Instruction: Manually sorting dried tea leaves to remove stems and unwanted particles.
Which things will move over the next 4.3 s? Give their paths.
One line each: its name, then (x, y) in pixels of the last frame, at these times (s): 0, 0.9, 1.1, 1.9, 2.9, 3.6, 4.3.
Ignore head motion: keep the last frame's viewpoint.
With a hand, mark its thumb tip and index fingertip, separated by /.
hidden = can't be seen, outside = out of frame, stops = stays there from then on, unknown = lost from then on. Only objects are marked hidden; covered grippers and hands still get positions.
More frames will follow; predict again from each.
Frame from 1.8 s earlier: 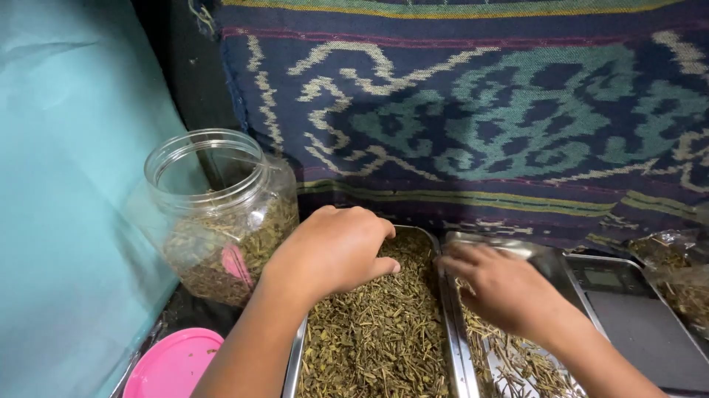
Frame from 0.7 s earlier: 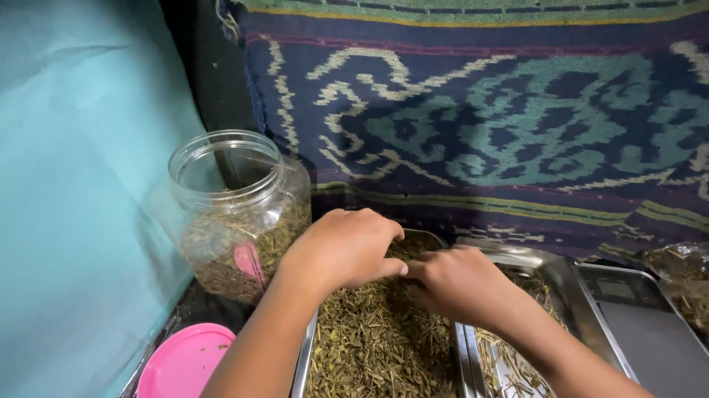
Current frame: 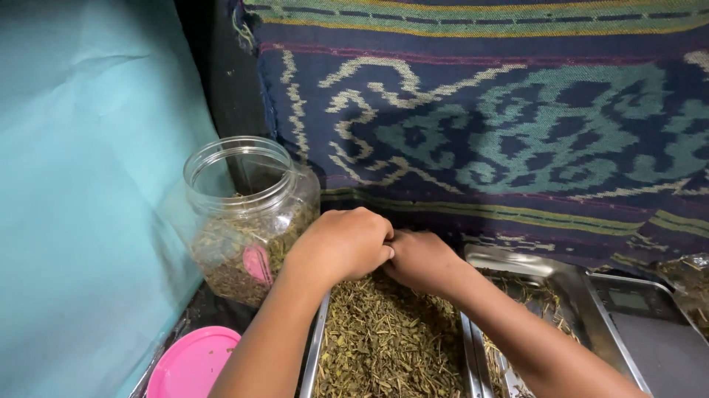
small dried tea sprig: hidden (411, 232) (415, 228) (461, 265) hidden hidden hidden
left hand: (390, 250)/(373, 253) (407, 227)/(399, 234) (410, 223)/(390, 244) (462, 263)/(431, 270) (406, 317)/(401, 307) (399, 270)/(394, 290) (383, 293)/(383, 298)
right hand: (383, 263)/(392, 256) (416, 234)/(411, 234) (418, 237)/(414, 233) (460, 272)/(458, 269) (464, 356)/(455, 316) stops

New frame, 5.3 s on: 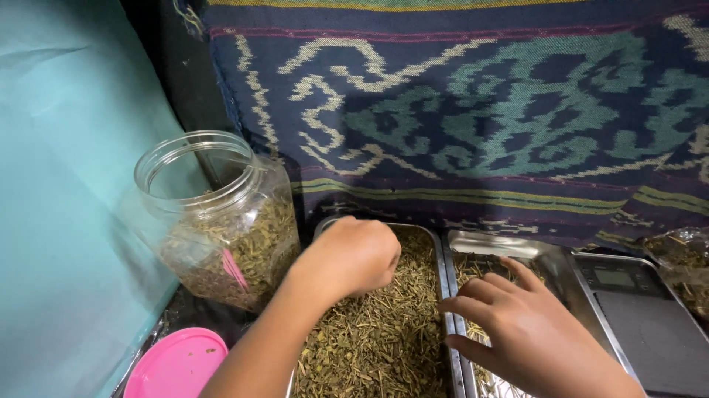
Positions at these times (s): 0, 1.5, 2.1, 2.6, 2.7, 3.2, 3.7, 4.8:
left hand: (377, 267)/(368, 284) (340, 215)/(337, 191) (365, 266)/(370, 217) (368, 268)/(373, 219) (368, 267)/(372, 219) (370, 271)/(374, 221) (372, 271)/(376, 223) (423, 323)/(406, 320)
right hand: (449, 341)/(444, 312) (430, 361)/(420, 321) (413, 379)/(397, 337) (405, 373)/(401, 353) (408, 373)/(408, 359) (404, 372)/(408, 364) (408, 364)/(419, 357) (426, 320)/(428, 315)

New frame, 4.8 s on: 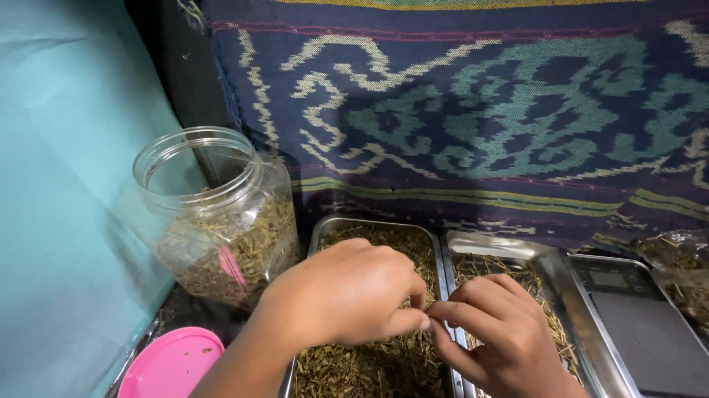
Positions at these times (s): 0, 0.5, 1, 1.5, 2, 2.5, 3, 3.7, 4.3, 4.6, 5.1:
short dried tea stem: (427, 314) (428, 316) (435, 313) (435, 309) (451, 310) (447, 302) hidden hidden hidden hidden hidden
left hand: (426, 323)/(408, 319) (404, 306)/(390, 311) (405, 301)/(389, 306) (425, 315)/(414, 306) (440, 314)/(426, 301) (447, 296)/(420, 301) (472, 350)/(489, 337) (397, 294)/(393, 268) (398, 298)/(384, 269) (401, 305)/(375, 288) (402, 304)/(380, 283)
right hand: (428, 320)/(430, 315) (430, 317)/(433, 319) (437, 317)/(440, 314) (439, 317)/(439, 309) (450, 316)/(446, 318) (448, 308)/(437, 310) (528, 330)/(527, 314) (491, 341)/(493, 311) (432, 375)/(414, 348) outside (421, 353)/(395, 348)

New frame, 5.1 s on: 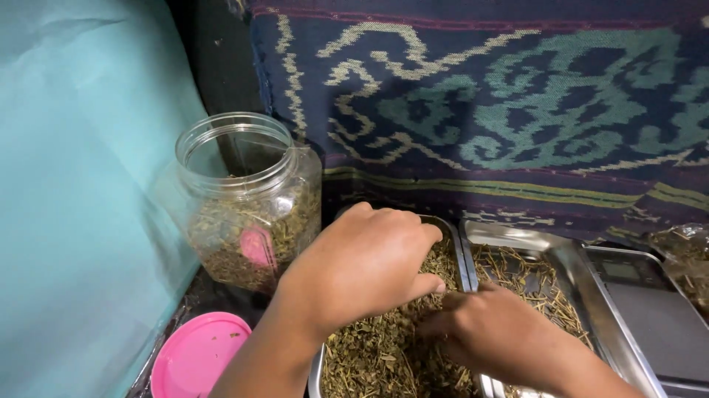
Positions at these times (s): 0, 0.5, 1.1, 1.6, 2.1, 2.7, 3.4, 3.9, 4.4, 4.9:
left hand: (440, 288)/(416, 268) (437, 283)/(418, 265) (440, 284)/(419, 263) (440, 280)/(420, 261) (442, 280)/(425, 257) (438, 282)/(424, 254) (436, 280)/(424, 256) (439, 281)/(429, 253) (433, 270)/(425, 242) (432, 270)/(424, 235)
right hand: (445, 339)/(418, 334) (446, 332)/(401, 313) (467, 345)/(444, 349) (452, 315)/(409, 297) (449, 285)/(431, 249) (447, 312)/(453, 319) (440, 341)/(390, 305) (419, 285)/(419, 283) (441, 267)/(429, 260) (428, 299)/(444, 298)

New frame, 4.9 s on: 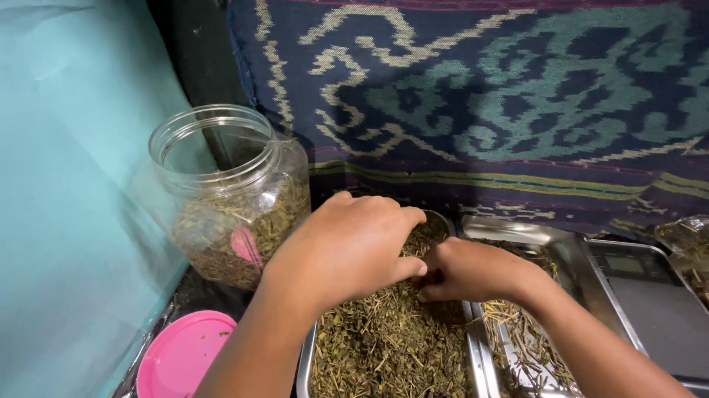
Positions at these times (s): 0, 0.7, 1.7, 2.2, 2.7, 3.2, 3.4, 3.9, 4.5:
small dried tea leaf piece: hidden hidden (445, 266) (385, 211) (321, 152) (255, 117) hidden hidden hidden
left hand: (421, 270)/(415, 233) (423, 271)/(408, 250) (435, 270)/(408, 279) (418, 251)/(404, 267) (310, 156)/(306, 162) (239, 131)/(240, 143) (281, 135)/(262, 129) (404, 251)/(403, 205) (414, 259)/(412, 209)
right hand: (423, 297)/(439, 296) (423, 261)/(418, 253) (444, 275)/(438, 274) (439, 281)/(437, 274) (416, 310)/(414, 291) (420, 309)/(419, 300) (420, 306)/(420, 299) (414, 315)/(411, 298) (414, 291)/(418, 285)

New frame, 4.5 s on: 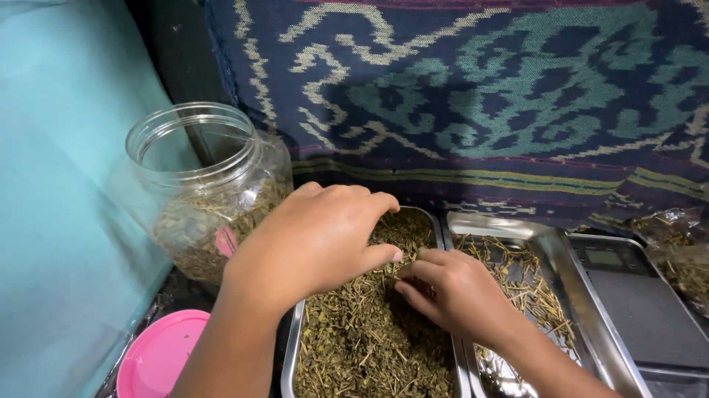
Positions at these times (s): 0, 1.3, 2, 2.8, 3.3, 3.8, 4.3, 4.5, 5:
thin dried tea stem: hidden hidden (402, 260) (411, 255) (427, 237) (433, 236) (448, 229) (468, 213) hidden
left hand: (395, 253)/(394, 205) (415, 271)/(404, 247) (403, 268)/(373, 266) (411, 262)/(378, 261) (427, 268)/(400, 260) (426, 255)/(397, 260) (422, 265)/(391, 256) (413, 267)/(382, 260) (411, 267)/(386, 258)
right hand: (399, 286)/(403, 280) (398, 304)/(395, 291) (402, 271)/(390, 268) (416, 260)/(411, 236) (432, 250)/(432, 226) (444, 251)/(441, 234) (453, 238)/(453, 219) (469, 233)/(471, 205) (497, 261)/(483, 231)

